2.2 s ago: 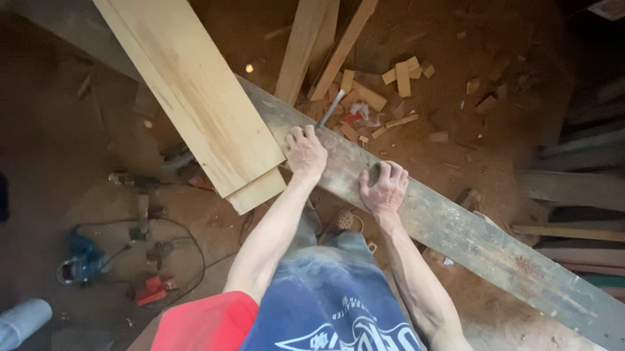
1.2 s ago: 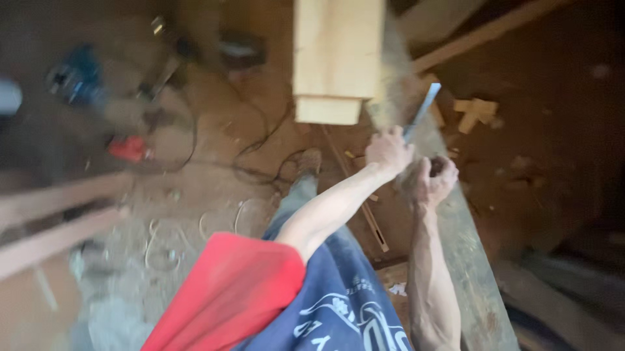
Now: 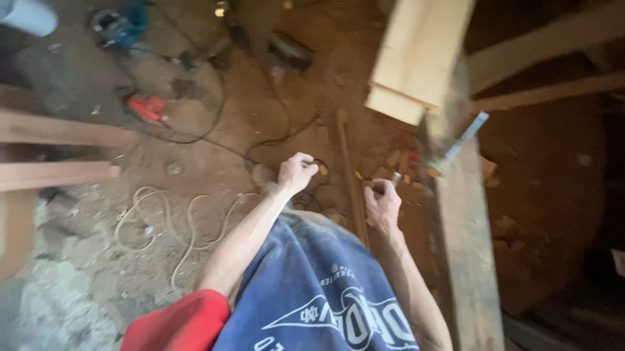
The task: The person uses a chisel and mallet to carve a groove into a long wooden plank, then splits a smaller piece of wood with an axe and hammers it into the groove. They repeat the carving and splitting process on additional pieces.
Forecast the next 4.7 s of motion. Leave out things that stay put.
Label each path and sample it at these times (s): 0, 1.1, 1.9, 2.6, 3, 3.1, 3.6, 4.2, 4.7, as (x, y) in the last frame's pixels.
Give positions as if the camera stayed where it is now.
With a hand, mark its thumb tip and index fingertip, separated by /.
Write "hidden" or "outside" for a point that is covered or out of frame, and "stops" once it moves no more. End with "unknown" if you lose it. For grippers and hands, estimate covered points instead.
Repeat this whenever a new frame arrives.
wide pale wooden board with tenons: (420, 54) (420, 54) (420, 54) (420, 54) (420, 54) (420, 54) (392, 60) (394, 98) (367, 37)
axe with wooden handle: (198, 59) (198, 59) (193, 64) (264, 116) (430, 226) (442, 234) (425, 235) (426, 253) (426, 253)
left hand: (314, 165)/(309, 160) (178, 121)/(184, 125) (187, 109)/(188, 113) (197, 114)/(196, 113) (305, 143)/(304, 141) (336, 138)/(333, 136) (366, 114)/(339, 112) (332, 137)/(332, 133) (325, 109)/(333, 116)
right hand: (368, 186)/(375, 181) (214, 96)/(220, 88) (200, 75)/(214, 69) (251, 131)/(274, 114) (416, 228)/(443, 234) (428, 236)/(453, 242) (421, 240)/(437, 250) (384, 149)/(387, 140) (346, 86)/(352, 85)

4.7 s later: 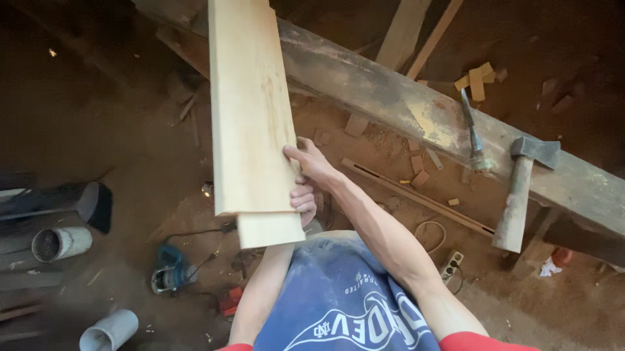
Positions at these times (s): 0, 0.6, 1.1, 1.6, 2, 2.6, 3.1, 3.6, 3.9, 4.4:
wide pale wooden board with tenons: (252, 112) (266, 143) (246, 103) (367, 151) (373, 168) (389, 168) (402, 174) (399, 178) (387, 178) (375, 173)
left hand: (287, 181)/(296, 182) (258, 202)/(279, 201) (225, 90)/(226, 61) (386, 185)/(383, 159) (377, 185)/(376, 173) (380, 179)/(376, 157) (379, 177)/(375, 154) (379, 180)/(373, 155) (374, 180)/(368, 155) (368, 175)/(364, 156)
right hand: (286, 148)/(295, 137) (286, 116)/(286, 124) (311, 148)/(335, 124) (444, 202)/(466, 189) (408, 204)/(432, 191) (407, 194)/(424, 179) (406, 191)/(421, 178) (405, 193)/(419, 181) (399, 194)/(414, 181) (407, 194)/(428, 179)

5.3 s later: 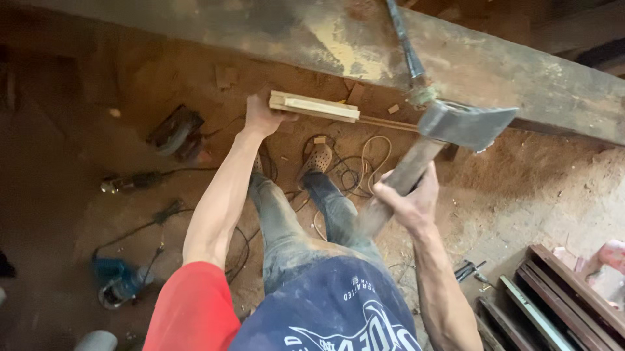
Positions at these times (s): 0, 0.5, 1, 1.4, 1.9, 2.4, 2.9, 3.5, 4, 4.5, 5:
wide pale wooden board with tenons: (314, 107) (298, 103) (308, 103) (316, 107) (318, 110) (317, 110) (309, 99) (319, 102) (320, 100) (312, 89) (321, 91)
axe with wooden handle: (425, 154) (336, 130) (357, 134) (368, 126) (371, 122) (379, 114) (342, 175) (360, 134) (363, 141) (348, 145) (329, 152)
left hand: (296, 114)/(283, 94) (298, 110)/(291, 93) (299, 114)/(290, 95) (300, 117)/(292, 93) (298, 113)/(291, 91) (291, 110)/(287, 89) (296, 113)/(281, 88) (302, 111)/(279, 96) (313, 103)/(284, 81) (307, 92)/(278, 66) (315, 94)/(284, 63)
right hand: (383, 180)/(408, 161) (331, 159)/(348, 136) (340, 156)/(356, 137) (343, 151)/(365, 131) (341, 148)/(362, 129) (347, 141)/(370, 125) (327, 197)/(334, 181) (351, 130)/(351, 126) (353, 133)/(352, 130) (339, 140)/(337, 139) (325, 150)/(327, 147)

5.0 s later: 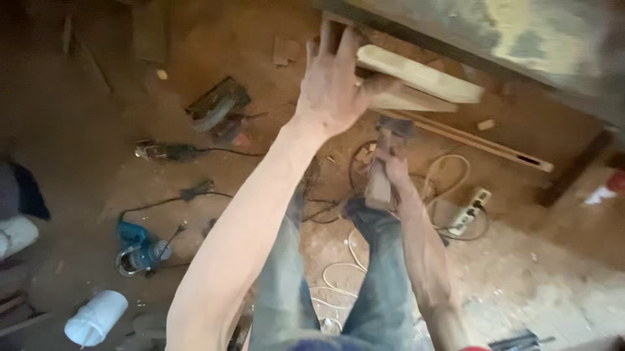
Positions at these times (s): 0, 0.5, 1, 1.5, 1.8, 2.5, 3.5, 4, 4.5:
wide pale wooden board with tenons: (415, 83) (374, 118) (369, 110) (359, 115) (361, 121) (365, 109) (495, 214) stops
axe with wooden handle: (386, 156) (459, 202) (410, 126) (387, 134) (383, 146) (410, 154) (425, 26) outside outside
left hand: (398, 86)/(351, 22) (357, 120)/(351, 103) (358, 120)/(358, 105) (349, 127)/(352, 115) (352, 133)/(348, 118) (347, 110)/(340, 97) (318, 190)/(305, 177) (333, 189)/(315, 181) (329, 251)/(322, 248)
right hand: (381, 153)/(383, 149) (457, 271)/(484, 236) (412, 205)/(447, 181) (385, 214)/(415, 193) (386, 201)/(411, 193) (402, 215)/(427, 189) (479, 78)/(506, 35) outside (417, 162)/(430, 154)

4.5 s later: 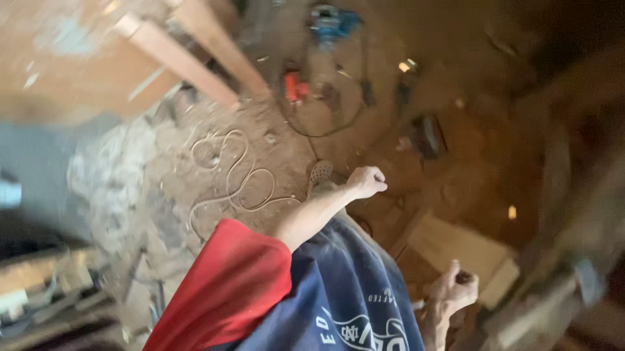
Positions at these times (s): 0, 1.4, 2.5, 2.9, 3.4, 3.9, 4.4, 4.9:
narrow reddish plank with tenons: (178, 59) (102, 33) (207, 218) outside outside outside outside outside
left hand: (384, 187)/(380, 180) (201, 135)/(203, 140) (251, 185)/(263, 165) outside/(273, 348) outside outside outside outside
right hand: (459, 264)/(458, 272) (155, 61)/(134, 44) (232, 195)/(252, 198) outside outside outside outside outside

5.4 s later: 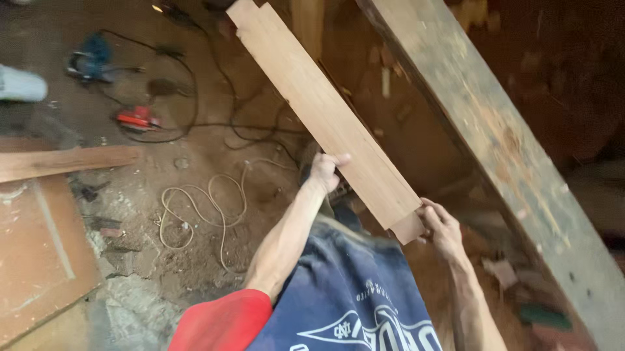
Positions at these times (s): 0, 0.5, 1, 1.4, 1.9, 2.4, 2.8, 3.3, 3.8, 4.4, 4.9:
narrow reddish plank with tenons: (327, 117) (305, 96) (393, 151) (486, 148) (472, 149) (454, 147) (443, 146) (425, 146) (433, 142) stops
left hand: (347, 158)/(346, 142) (335, 143)/(322, 122) (373, 152)/(375, 152) (401, 120)/(397, 121) (353, 152)/(351, 153) (354, 157)/(353, 157) (356, 162)/(356, 163) (353, 166)/(354, 167) (345, 160)/(346, 160) (326, 162)/(327, 162) (254, 146)/(257, 148)
right hand: (421, 210)/(420, 199) (409, 191)/(410, 180) (404, 209)/(412, 184) (482, 166)/(507, 153) (475, 175)/(492, 164) (468, 174)/(480, 174) (471, 178)/(486, 165) (452, 180)/(465, 172) (444, 163)/(473, 169) (362, 60)/(371, 59) outside

